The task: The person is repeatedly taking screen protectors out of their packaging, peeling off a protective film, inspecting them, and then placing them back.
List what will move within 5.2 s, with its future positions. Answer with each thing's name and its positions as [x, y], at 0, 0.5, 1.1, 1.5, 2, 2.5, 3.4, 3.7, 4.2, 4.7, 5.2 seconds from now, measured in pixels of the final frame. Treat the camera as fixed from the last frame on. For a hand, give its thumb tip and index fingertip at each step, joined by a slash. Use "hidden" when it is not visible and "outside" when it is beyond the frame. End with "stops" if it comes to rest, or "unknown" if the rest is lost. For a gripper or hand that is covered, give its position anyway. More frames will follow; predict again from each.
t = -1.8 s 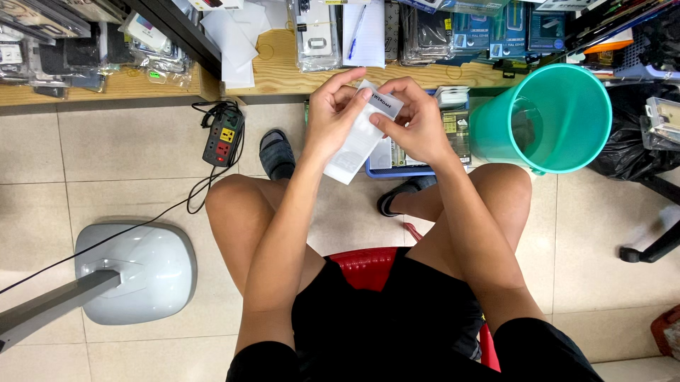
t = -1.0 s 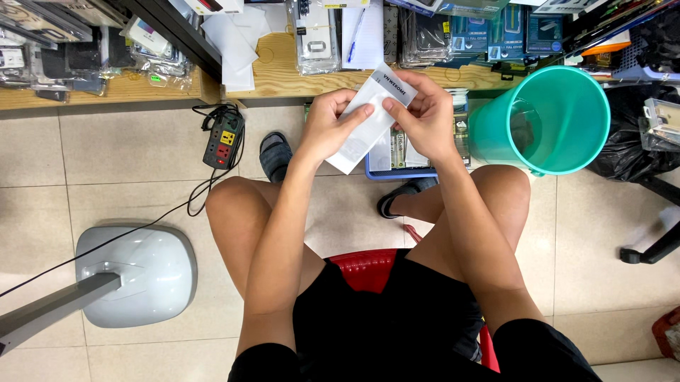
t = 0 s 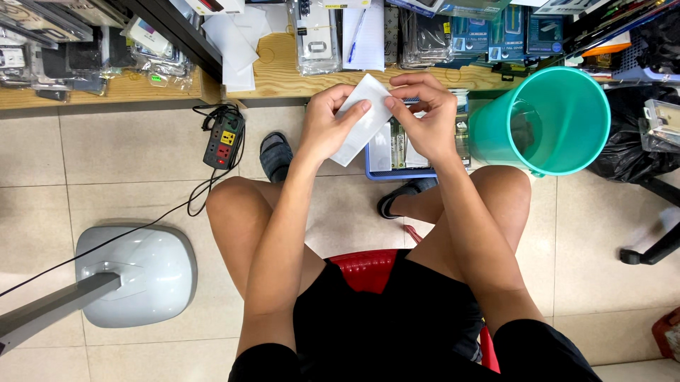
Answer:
white sleeve with printed label: [361, 119] [359, 114] [339, 93] [368, 113] [413, 120] [413, 107] [419, 136] stops
white translucent sleeve: [379, 151] [379, 151] [379, 151] [379, 151] [379, 151] [379, 151] [386, 146] [384, 143] [361, 84] [350, 105] [346, 107]
left hand: [369, 106]/[369, 100] [363, 106]/[365, 97] [349, 84]/[337, 90] [355, 96]/[352, 86] [356, 107]/[362, 101] [359, 95]/[362, 91] [361, 104]/[366, 101] [359, 101]/[365, 99] [360, 92]/[329, 65] [364, 83]/[331, 76] [359, 85]/[345, 73]
right hand: [385, 97]/[388, 90] [396, 89]/[403, 80] [351, 125]/[364, 88] [367, 128]/[380, 113] [407, 147]/[423, 137] [410, 138]/[425, 130] [383, 150]/[393, 151] [390, 144]/[391, 149] [375, 95]/[373, 93] [365, 132]/[362, 115] [371, 152]/[375, 144]

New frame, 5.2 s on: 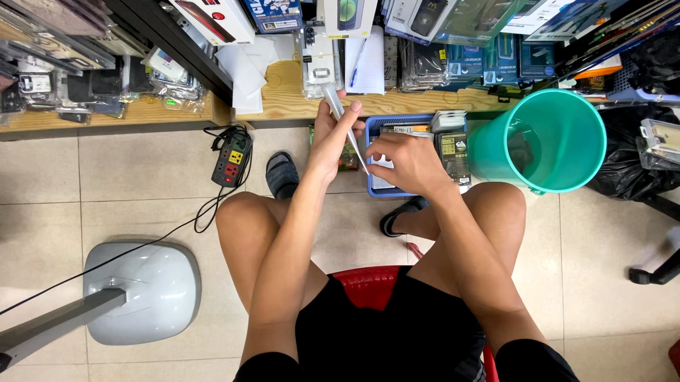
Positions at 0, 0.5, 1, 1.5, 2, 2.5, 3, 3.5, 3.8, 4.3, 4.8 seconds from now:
white translucent sleeve: [345, 125] [346, 124] [361, 118] [364, 123] [362, 120] [372, 131] [374, 132] [364, 114] [359, 115] [354, 98] [350, 95]
black screen protector with gorilla print: hidden hidden hidden [388, 122] [399, 113] [407, 117] [427, 112] [462, 91] [412, 112] [392, 120] [379, 124]
left hand: [357, 105]/[344, 94] [360, 111]/[346, 98] [366, 142]/[359, 96] [363, 142]/[369, 101] [358, 139]/[362, 97] [390, 153]/[379, 109] [386, 155]/[379, 116] [382, 133]/[354, 100] [352, 105]/[350, 102] [341, 100]/[353, 100] [355, 102]/[361, 118]
right hand: [369, 167]/[373, 159] [363, 160]/[369, 159] [398, 117]/[390, 116] [391, 122]/[390, 126] [426, 104]/[423, 113] [399, 154]/[397, 94] [421, 148]/[421, 86] [499, 96]/[450, 59] [449, 103]/[387, 90] [426, 108]/[366, 112] [406, 107]/[353, 130]

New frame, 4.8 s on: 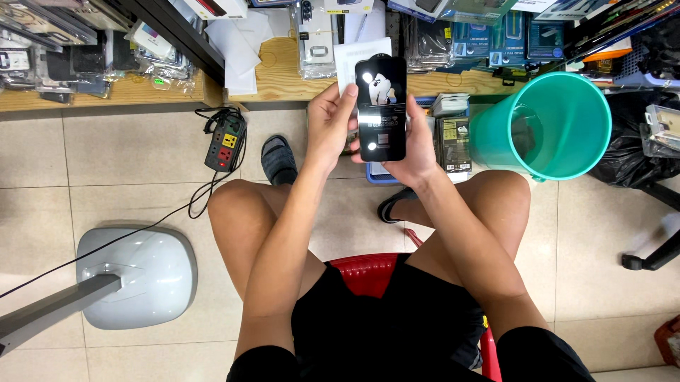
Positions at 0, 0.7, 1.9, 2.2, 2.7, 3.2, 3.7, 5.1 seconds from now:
white translucent sleeve: [352, 76] [338, 70] stops
black screen protector with gorilla print: [381, 108] [369, 99] stops
left hand: [356, 85]/[363, 102] [339, 82]/[347, 94] [341, 79]/[342, 102] [343, 80]/[348, 97] stops
right hand: [412, 90]/[354, 114] [355, 146]/[364, 112] [355, 151]/[370, 96] [388, 107]/[361, 102] [395, 104]/[353, 106] stops

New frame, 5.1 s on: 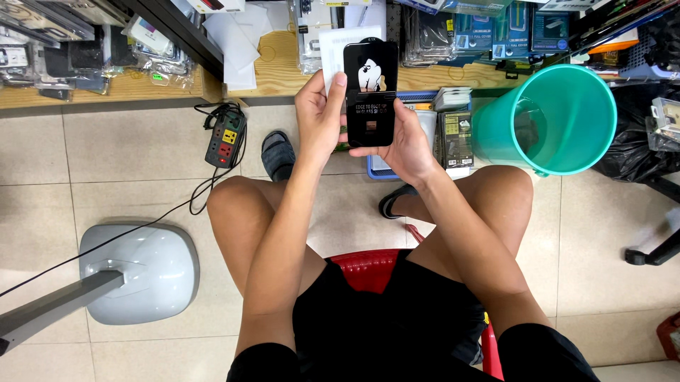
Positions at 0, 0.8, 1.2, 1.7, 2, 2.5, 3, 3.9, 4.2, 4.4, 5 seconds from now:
left hand: [343, 74]/[345, 92] [343, 73]/[348, 89] [342, 74]/[347, 90] [342, 75]/[350, 87] [343, 73]/[348, 88] [342, 74]/[350, 84] [342, 74]/[352, 78] stops

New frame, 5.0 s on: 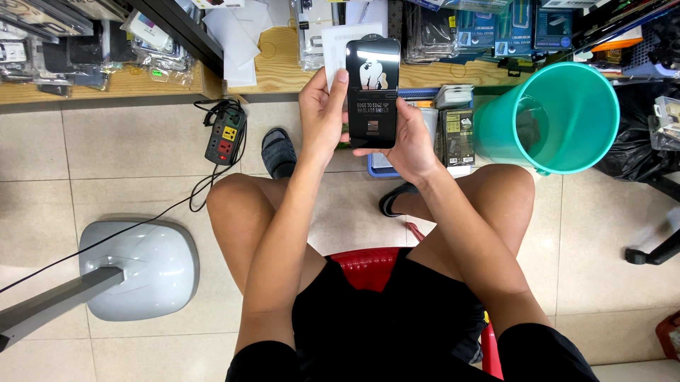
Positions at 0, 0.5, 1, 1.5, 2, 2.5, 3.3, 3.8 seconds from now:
white translucent sleeve: [337, 60] [337, 62] [338, 61] [339, 63] [340, 63] [341, 63] [347, 68] [355, 73]
black screen protector with gorilla print: [373, 92] [374, 93] [374, 92] [376, 93] [377, 93] [378, 93] [378, 78] [379, 79]
left hand: [345, 71]/[354, 75] [346, 72]/[354, 80] [346, 72]/[353, 83] [348, 73]/[355, 83] [348, 75]/[353, 87] [351, 76]/[355, 86] [332, 72]/[344, 88] [368, 86]/[376, 85]
right hand: [396, 97]/[354, 98] [399, 97]/[355, 96] [398, 98]/[356, 98] [401, 99]/[354, 101] [403, 100]/[357, 105] [403, 99]/[362, 94] [385, 111]/[385, 77] [366, 113]/[407, 63]

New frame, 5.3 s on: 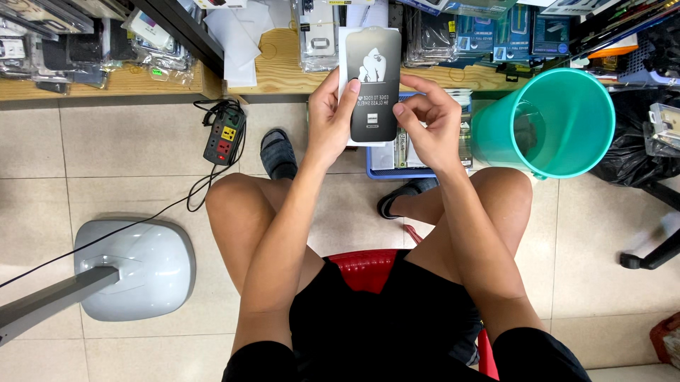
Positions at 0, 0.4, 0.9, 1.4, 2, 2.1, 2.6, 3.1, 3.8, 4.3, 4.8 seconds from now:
white translucent sleeve: [344, 69] [343, 67] [342, 67] [341, 67] [341, 67] [341, 68] [341, 67] [366, 75] [359, 71] stops
black screen protector with gorilla print: [373, 85] [373, 83] [372, 83] [372, 83] [371, 83] [371, 83] [371, 83] [390, 96] [382, 93] stops
left hand: [356, 80]/[367, 73] [352, 78]/[368, 64] [353, 78]/[366, 64] [352, 77]/[366, 68] [353, 78]/[365, 68] [352, 78]/[366, 69] [353, 79]/[365, 66] [375, 88]/[387, 70] [364, 83]/[378, 62] stops
right hand: [397, 104]/[402, 80] [395, 104]/[402, 79] [390, 108]/[401, 79] [390, 108]/[400, 78] [389, 108]/[399, 79] [389, 108]/[399, 79] [388, 108]/[399, 78] [405, 92]/[414, 103] [401, 96]/[407, 93] [406, 99]/[403, 96] [409, 101]/[405, 96]

